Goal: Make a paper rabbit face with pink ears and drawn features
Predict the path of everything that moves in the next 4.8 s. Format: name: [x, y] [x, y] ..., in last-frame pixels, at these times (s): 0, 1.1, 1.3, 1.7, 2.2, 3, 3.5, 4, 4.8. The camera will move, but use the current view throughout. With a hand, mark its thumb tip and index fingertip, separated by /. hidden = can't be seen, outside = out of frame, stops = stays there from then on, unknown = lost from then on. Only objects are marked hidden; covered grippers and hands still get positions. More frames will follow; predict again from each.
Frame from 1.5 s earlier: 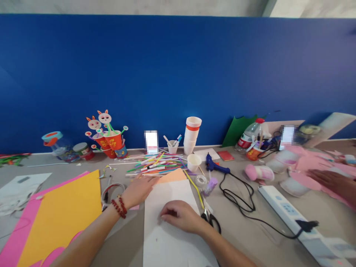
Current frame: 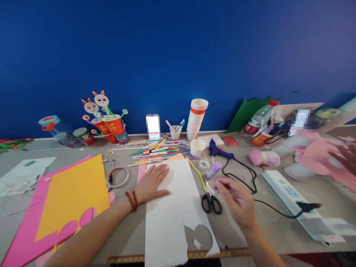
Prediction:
white paper cup: [197, 148] [197, 148] [196, 148] [183, 174] [187, 191] [192, 197] stops
white paper sheet with cutouts: [171, 208] [168, 203] [168, 204] [162, 202] stops
left hand: [170, 195]/[171, 171] [169, 197]/[174, 178] [169, 201]/[174, 180] [166, 198]/[171, 178] [189, 204]/[191, 177] [190, 209]/[194, 183] stops
right hand: [217, 183]/[212, 181] [203, 152]/[201, 150] [203, 150]/[202, 152] [196, 178]/[192, 181] [198, 199]/[194, 202] [206, 217]/[204, 221] [205, 219]/[200, 221] [212, 198]/[204, 195] [221, 154]/[218, 153]

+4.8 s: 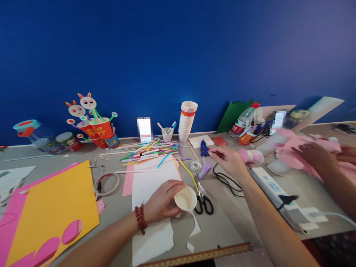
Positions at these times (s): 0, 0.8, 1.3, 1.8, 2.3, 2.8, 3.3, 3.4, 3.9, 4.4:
black-grip pen: [99, 185] [99, 185] [99, 185] [101, 189] [69, 128] [193, 168] [189, 187] [186, 190] [187, 247] [192, 256]
pen cap: hidden hidden hidden hidden [43, 120] [183, 158] hidden hidden hidden hidden
right hand: [211, 154]/[209, 154] [161, 161]/[159, 162] [117, 169]/[114, 169] [106, 170]/[106, 175] [102, 142]/[90, 135] [198, 172]/[195, 177] [190, 189]/[191, 193] [187, 191]/[191, 195] [192, 248]/[203, 250] [196, 258]/[206, 258]

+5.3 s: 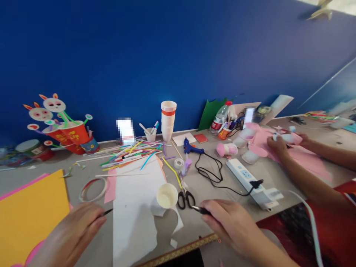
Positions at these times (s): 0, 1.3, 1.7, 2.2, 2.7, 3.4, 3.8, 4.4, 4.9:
black-grip pen: [205, 212] [197, 235] [176, 232] [173, 239] [179, 233] [192, 221] [185, 231] [206, 210] [186, 182]
pen cap: [107, 212] [130, 181] stops
left hand: [104, 216]/[108, 215] [172, 205]/[182, 191] [172, 204]/[182, 192] [171, 204]/[182, 192] [172, 204]/[182, 192] [171, 203]/[183, 190] stops
right hand: [207, 208]/[203, 209] [185, 229]/[180, 222] [170, 224]/[163, 221] [168, 222]/[160, 225] [173, 225]/[166, 226] [182, 214]/[177, 213] [179, 219]/[174, 222] [192, 207]/[191, 204] [177, 185]/[177, 189]

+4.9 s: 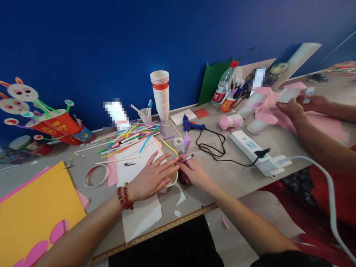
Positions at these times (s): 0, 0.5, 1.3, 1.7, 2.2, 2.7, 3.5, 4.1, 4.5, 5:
black-grip pen: [185, 159] [191, 166] [214, 174] [211, 177] [199, 182] [115, 176] [137, 189] [132, 198] [135, 208] [135, 171]
left hand: [170, 179]/[181, 168] [169, 179]/[180, 168] [171, 180]/[180, 163] [172, 181]/[182, 166] [166, 184]/[171, 160] [136, 178]/[138, 176] [153, 183]/[156, 180] [152, 189]/[155, 185] [155, 198]/[160, 194] [155, 170]/[155, 169]
right hand: [176, 163]/[177, 166] [182, 168]/[183, 173] [205, 171]/[204, 170] [204, 172]/[202, 169] [192, 174]/[190, 172] [155, 196]/[145, 168] [171, 186]/[152, 173] [170, 187]/[152, 174] [171, 187]/[152, 173] [170, 186]/[151, 170]

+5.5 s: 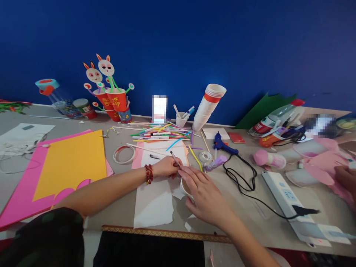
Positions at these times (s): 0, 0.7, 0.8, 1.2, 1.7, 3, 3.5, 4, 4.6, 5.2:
white paper cup: [183, 188] [183, 188] [183, 188] [182, 185] [212, 176] [198, 135] [202, 137] stops
black-grip pen: [176, 160] [167, 173] [163, 168] [122, 136] [121, 136] [118, 142] stops
black-handled scissors: [212, 193] [212, 193] [212, 193] [212, 193] [212, 193] [212, 193] [208, 191] [217, 203] [218, 211] [221, 217]
white paper sheet with cutouts: [157, 187] [157, 187] [157, 187] [157, 187] [157, 187] [157, 187] [157, 187] [157, 187] [163, 178] [162, 180]
left hand: [182, 171]/[181, 171] [175, 182]/[174, 181] [171, 175]/[170, 176] [124, 143]/[121, 142] [122, 140]/[119, 138] [197, 143]/[197, 125] [198, 148]/[196, 129] [147, 182]/[147, 164] [173, 202]/[179, 195] [163, 195]/[167, 194]
right hand: [191, 195]/[178, 173] [191, 194]/[178, 172] [191, 193]/[178, 173] [192, 193]/[179, 172] [211, 183]/[215, 160] [193, 206]/[187, 192] [208, 202]/[208, 199] [223, 210]/[224, 209] [225, 224]/[226, 223] [221, 221]/[225, 229]

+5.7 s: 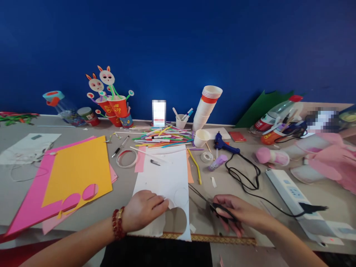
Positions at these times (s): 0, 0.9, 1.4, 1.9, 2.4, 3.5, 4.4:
black-handled scissors: [212, 205] [206, 202] [203, 198] [203, 197] [203, 196] [203, 199] hidden
left hand: [163, 204]/[168, 202] [176, 208]/[176, 209] [173, 208]/[174, 210] [173, 209]/[172, 212] [173, 208]/[171, 212] [172, 206]/[171, 210] [170, 207]/[169, 211]
right hand: [211, 208]/[219, 213] [206, 204]/[214, 209] [204, 200]/[212, 204] [205, 201]/[213, 204] [205, 200]/[213, 199] [205, 203]/[213, 204] unknown

